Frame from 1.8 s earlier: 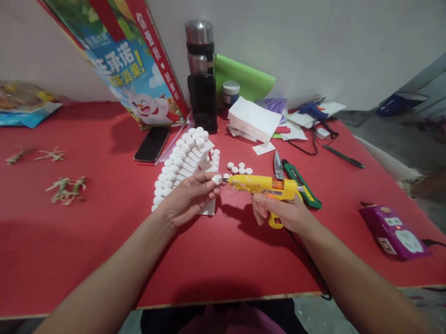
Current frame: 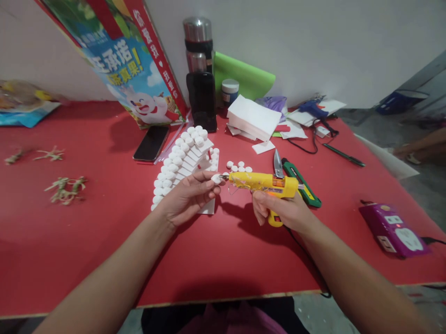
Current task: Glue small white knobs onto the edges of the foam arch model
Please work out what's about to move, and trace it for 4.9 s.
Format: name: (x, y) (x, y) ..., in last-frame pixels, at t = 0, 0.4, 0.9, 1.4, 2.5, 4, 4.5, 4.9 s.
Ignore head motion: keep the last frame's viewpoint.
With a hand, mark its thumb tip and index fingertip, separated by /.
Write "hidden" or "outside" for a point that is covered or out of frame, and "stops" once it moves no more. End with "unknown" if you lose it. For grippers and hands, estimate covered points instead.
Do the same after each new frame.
yellow hot glue gun: (268, 184) (269, 185) (269, 185) (268, 186) (272, 180) (279, 175) stops
left hand: (217, 184)/(219, 178) (216, 183)/(218, 176) (216, 183)/(218, 180) (216, 183)/(218, 181) (217, 180)/(212, 177) (216, 188)/(204, 189) (211, 182)/(212, 186) (211, 182)/(212, 184)
right hand: (252, 193)/(265, 215) (251, 193)/(266, 215) (252, 194)/(265, 217) (252, 196)/(265, 219) (258, 186)/(270, 210) (266, 181)/(273, 206) stops

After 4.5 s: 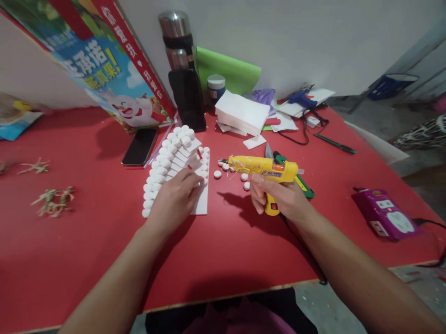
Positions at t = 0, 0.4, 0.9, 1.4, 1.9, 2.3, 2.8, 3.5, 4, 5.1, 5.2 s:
yellow hot glue gun: (266, 169) (267, 169) (273, 165) (281, 155) (278, 157) (256, 178) (255, 181) (253, 181) (253, 182) (263, 172) (264, 170)
small white knob: (217, 173) (217, 173) (217, 173) (218, 173) (209, 173) (195, 178) (201, 180) (202, 180) (202, 179) (200, 181) (200, 183)
left hand: (201, 183)/(204, 187) (202, 182)/(203, 184) (203, 185)/(204, 180) (218, 174)/(219, 179) (214, 177)/(214, 168) (196, 182)/(194, 172) (201, 184)/(200, 175) (203, 184)/(201, 175) (203, 183)/(201, 175) (202, 184)/(198, 176) (203, 186)/(198, 181)
right hand: (251, 175)/(263, 199) (253, 175)/(263, 199) (259, 169)/(268, 195) (268, 155)/(269, 183) (265, 161)/(260, 182) (244, 188)/(242, 202) (241, 189)/(246, 212) (237, 190)/(250, 215) (238, 191)/(251, 214) (253, 179)/(256, 204) (255, 176)/(257, 201)

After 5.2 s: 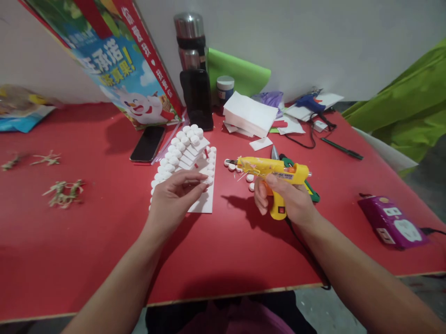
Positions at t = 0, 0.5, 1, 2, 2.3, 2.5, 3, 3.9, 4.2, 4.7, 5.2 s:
left hand: (211, 184)/(206, 179) (205, 186)/(206, 180) (208, 190)/(208, 189) (209, 191)/(209, 187) (208, 189)/(210, 195) (208, 189)/(210, 196) (208, 189)/(209, 195) (210, 189)/(212, 193) (210, 190)/(212, 190) (207, 190)/(208, 190) (208, 189)/(209, 195)

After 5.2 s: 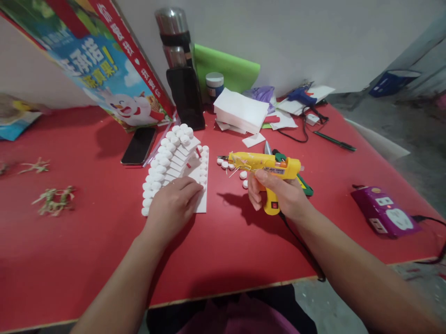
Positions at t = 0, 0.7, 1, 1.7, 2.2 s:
white foam arch model: (174, 166) (176, 167) (178, 171) (183, 157) (183, 159)
small white knob: (203, 186) (212, 175) stops
left hand: (200, 190)/(202, 195) (180, 214)/(194, 209) (183, 220)/(196, 210) (185, 203)/(200, 193) (188, 205)/(204, 194)

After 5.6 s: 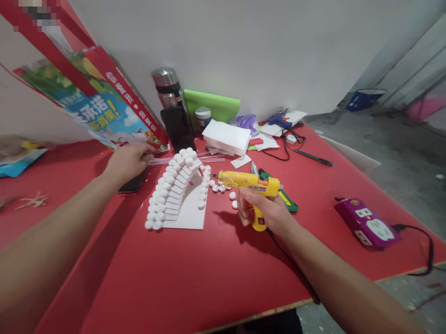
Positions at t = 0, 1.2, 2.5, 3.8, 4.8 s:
yellow hot glue gun: (252, 184) (253, 178) (234, 188) (260, 172) (237, 198)
small white knob: (235, 204) (235, 204) hidden (192, 194) (192, 200)
clear pink plastic zip bag: (192, 160) (203, 160) (196, 162) stops
left hand: (152, 155)/(154, 153) (166, 161)/(169, 158) (144, 200)/(148, 200) (201, 200)/(197, 193) (195, 203)/(192, 194)
right hand: (240, 188)/(245, 216) (242, 179)/(242, 201) (228, 184)/(225, 206) (254, 169)/(246, 191) (228, 202)/(235, 227)

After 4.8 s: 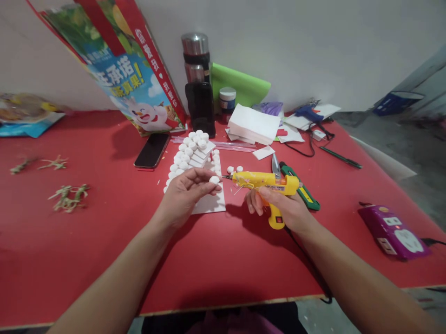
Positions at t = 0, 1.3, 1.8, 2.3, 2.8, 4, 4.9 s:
yellow hot glue gun: (269, 184) (266, 186) (265, 185) (265, 186) (274, 175) stops
small white knob: (215, 180) (218, 181) (216, 179) (215, 179) (220, 192) (223, 193) (224, 193)
left hand: (218, 183)/(214, 175) (220, 185)/(214, 179) (217, 182)/(212, 176) (218, 181)/(211, 176) (219, 194)/(222, 191) (220, 196)/(219, 197) (218, 193)/(221, 195)
right hand: (259, 186)/(261, 213) (254, 191)/(263, 215) (253, 193)/(264, 217) (253, 191)/(264, 216) (264, 177)/(271, 205) stops

